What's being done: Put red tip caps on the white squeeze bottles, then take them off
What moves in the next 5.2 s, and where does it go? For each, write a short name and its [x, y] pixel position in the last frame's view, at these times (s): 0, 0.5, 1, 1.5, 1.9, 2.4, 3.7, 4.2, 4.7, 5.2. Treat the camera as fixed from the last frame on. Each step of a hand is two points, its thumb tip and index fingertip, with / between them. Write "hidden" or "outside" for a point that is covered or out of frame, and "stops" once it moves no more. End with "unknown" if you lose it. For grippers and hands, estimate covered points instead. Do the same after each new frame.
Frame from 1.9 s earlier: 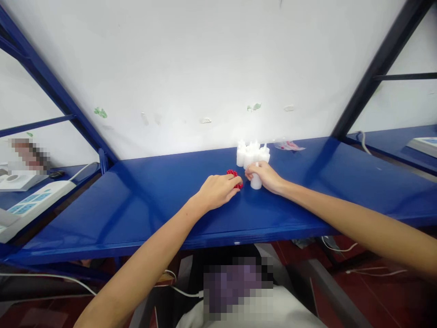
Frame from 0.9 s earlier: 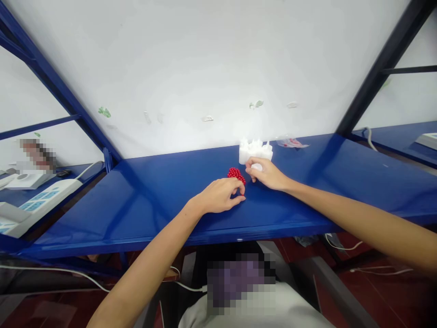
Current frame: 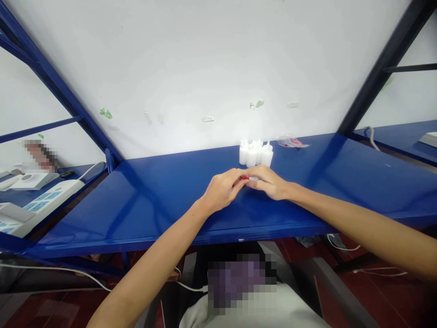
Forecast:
white nozzle cap: [251, 179] [237, 167] [225, 156] [214, 170] stops
white nozzle cap: hidden hidden hidden hidden hidden hidden hidden [213, 156] [212, 167] [212, 166]
red tip cap: [245, 178] [231, 165] [219, 154] [214, 160] [211, 165] [211, 165] [211, 165] [211, 165] hidden hidden
red tip cap: hidden hidden hidden hidden hidden hidden hidden [208, 151] [208, 159] [210, 160]
left hand: [246, 181]/[248, 178] [242, 175]/[245, 174] [219, 153]/[218, 160] [222, 168]/[218, 172] [233, 185]/[228, 186] [233, 177]/[231, 179] [250, 177]/[251, 174] [212, 154]/[210, 155] [209, 161]/[208, 162] [230, 182]/[233, 181]
right hand: [244, 182]/[240, 187] [237, 172]/[245, 183] [241, 156]/[242, 167] [248, 161]/[250, 174] [246, 162]/[247, 171] [247, 160]/[251, 177] [241, 169]/[246, 180] [246, 161]/[246, 173] [249, 156]/[251, 164] [243, 160]/[243, 171]

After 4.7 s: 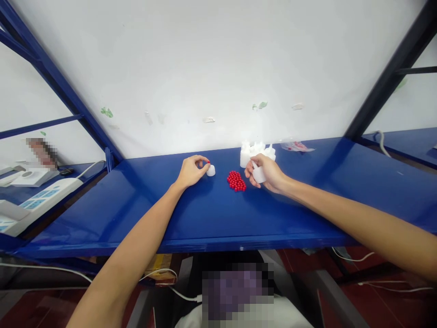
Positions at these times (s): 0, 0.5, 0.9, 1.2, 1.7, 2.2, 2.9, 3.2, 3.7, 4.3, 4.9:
white nozzle cap: hidden hidden hidden hidden hidden hidden [237, 169] [208, 159] [209, 165] stops
red tip cap: hidden hidden hidden [237, 171] hidden hidden [232, 162] [204, 153] [206, 157] stops
left hand: [209, 164]/[208, 164] [230, 186]/[233, 185] [228, 188]/[230, 187] [236, 176]/[236, 172] [241, 182]/[244, 179] [238, 175]/[239, 173] [234, 164]/[231, 164] [207, 156]/[207, 156] [206, 159]/[206, 155] [227, 183]/[230, 179] [227, 183]/[230, 182]
right hand: [250, 159]/[252, 167] [244, 164]/[244, 174] [245, 161]/[246, 173] [243, 165]/[245, 181] [238, 177]/[243, 190] [239, 169]/[243, 183] [239, 165]/[239, 172] [241, 165]/[248, 175] [248, 166]/[252, 175] [252, 161]/[258, 170] [244, 167]/[245, 169]

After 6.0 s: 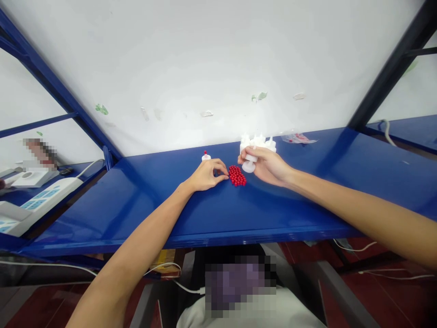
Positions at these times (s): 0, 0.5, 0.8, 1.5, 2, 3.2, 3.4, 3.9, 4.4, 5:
white nozzle cap: hidden hidden hidden hidden hidden hidden hidden [209, 143] [205, 154] [204, 154]
red tip cap: hidden hidden hidden hidden [226, 162] hidden hidden [203, 141] [202, 147] [203, 147]
left hand: [229, 177]/[229, 177] [228, 177]/[230, 176] [229, 177]/[230, 176] [229, 177]/[230, 176] [230, 164]/[230, 163] [249, 173]/[248, 171] [250, 177]/[250, 172] [207, 143]/[208, 141] [202, 151]/[205, 146] [240, 163]/[241, 159]
right hand: [245, 149]/[246, 156] [246, 157]/[243, 157] [243, 152]/[241, 154] [239, 165]/[235, 166] [241, 161]/[238, 165] [238, 169]/[238, 163] [238, 171]/[239, 163] [251, 158]/[244, 154] [241, 156]/[233, 152] [242, 161]/[251, 177]

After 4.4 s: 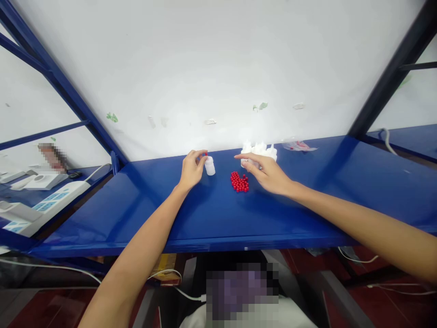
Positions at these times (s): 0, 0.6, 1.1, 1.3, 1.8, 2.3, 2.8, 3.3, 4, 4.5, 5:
white nozzle cap: hidden [250, 177] [228, 164] [221, 160] [206, 151] [209, 157] [200, 156] stops
stack of white nozzle caps: hidden [271, 158] [271, 158] [271, 158] [271, 158] [267, 162] [264, 163] [257, 175] stops
red tip cap: hidden [240, 166] [220, 157] [213, 153] [200, 147] [207, 150] [203, 149] [198, 149] stops
left hand: [206, 157]/[209, 153] [242, 170]/[244, 166] [247, 178]/[251, 174] [242, 172]/[244, 171] [203, 147]/[201, 147] [209, 153]/[211, 149] [198, 149]/[198, 145] [235, 178]/[239, 174] [241, 185]/[243, 179] [230, 181]/[242, 177] [232, 184]/[243, 178]
right hand: [243, 163]/[235, 159] [244, 168]/[253, 183] [241, 175]/[251, 188] [242, 170]/[238, 174] [269, 148]/[279, 153] [267, 157]/[275, 161] [265, 159]/[268, 159] [251, 169]/[247, 167] [242, 170]/[248, 172] [249, 168]/[248, 168] [246, 168]/[245, 173]

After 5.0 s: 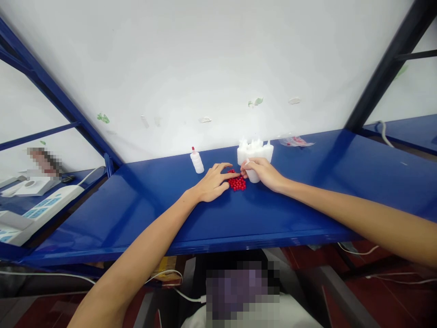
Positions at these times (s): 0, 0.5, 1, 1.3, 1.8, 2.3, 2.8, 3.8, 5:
white nozzle cap: hidden hidden hidden hidden hidden [247, 164] hidden hidden [208, 170]
stack of white nozzle caps: [253, 173] [254, 171] [257, 165] [259, 164] [261, 162] [253, 163] hidden hidden hidden
red tip cap: hidden hidden hidden hidden hidden [235, 165] [241, 163] hidden [204, 165]
left hand: [229, 183]/[241, 176] [232, 170]/[237, 166] [236, 174]/[240, 175] [237, 172]/[242, 174] [240, 171]/[243, 171] [238, 166]/[237, 164] [243, 166]/[242, 163] [251, 171]/[250, 169] [208, 166]/[208, 164]
right hand: [243, 166]/[242, 172] [246, 163]/[246, 166] [249, 159]/[248, 162] [249, 160]/[248, 163] [250, 158]/[249, 160] [242, 167]/[244, 169] [243, 164]/[248, 173] [243, 165]/[252, 177] [247, 168]/[251, 177]

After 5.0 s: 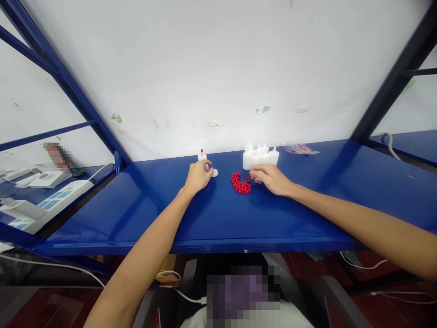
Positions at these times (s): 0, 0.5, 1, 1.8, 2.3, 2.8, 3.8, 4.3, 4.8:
stack of white nozzle caps: hidden hidden hidden [266, 174] [270, 165] [267, 169] [259, 178] hidden hidden
left hand: [214, 169]/[214, 166] [246, 179]/[253, 177] [249, 179]/[249, 179] [217, 164]/[216, 161] [257, 175]/[246, 174] [256, 177]/[249, 178] [249, 176]/[250, 178] [251, 181]/[251, 183] [254, 185]/[251, 192]
right hand: [252, 173]/[256, 181] [244, 177]/[248, 187] [245, 176]/[246, 182] [259, 162]/[258, 174] [265, 154]/[267, 162] [267, 155]/[264, 155] [249, 168]/[253, 178] [248, 173]/[255, 186] [247, 180]/[249, 180]

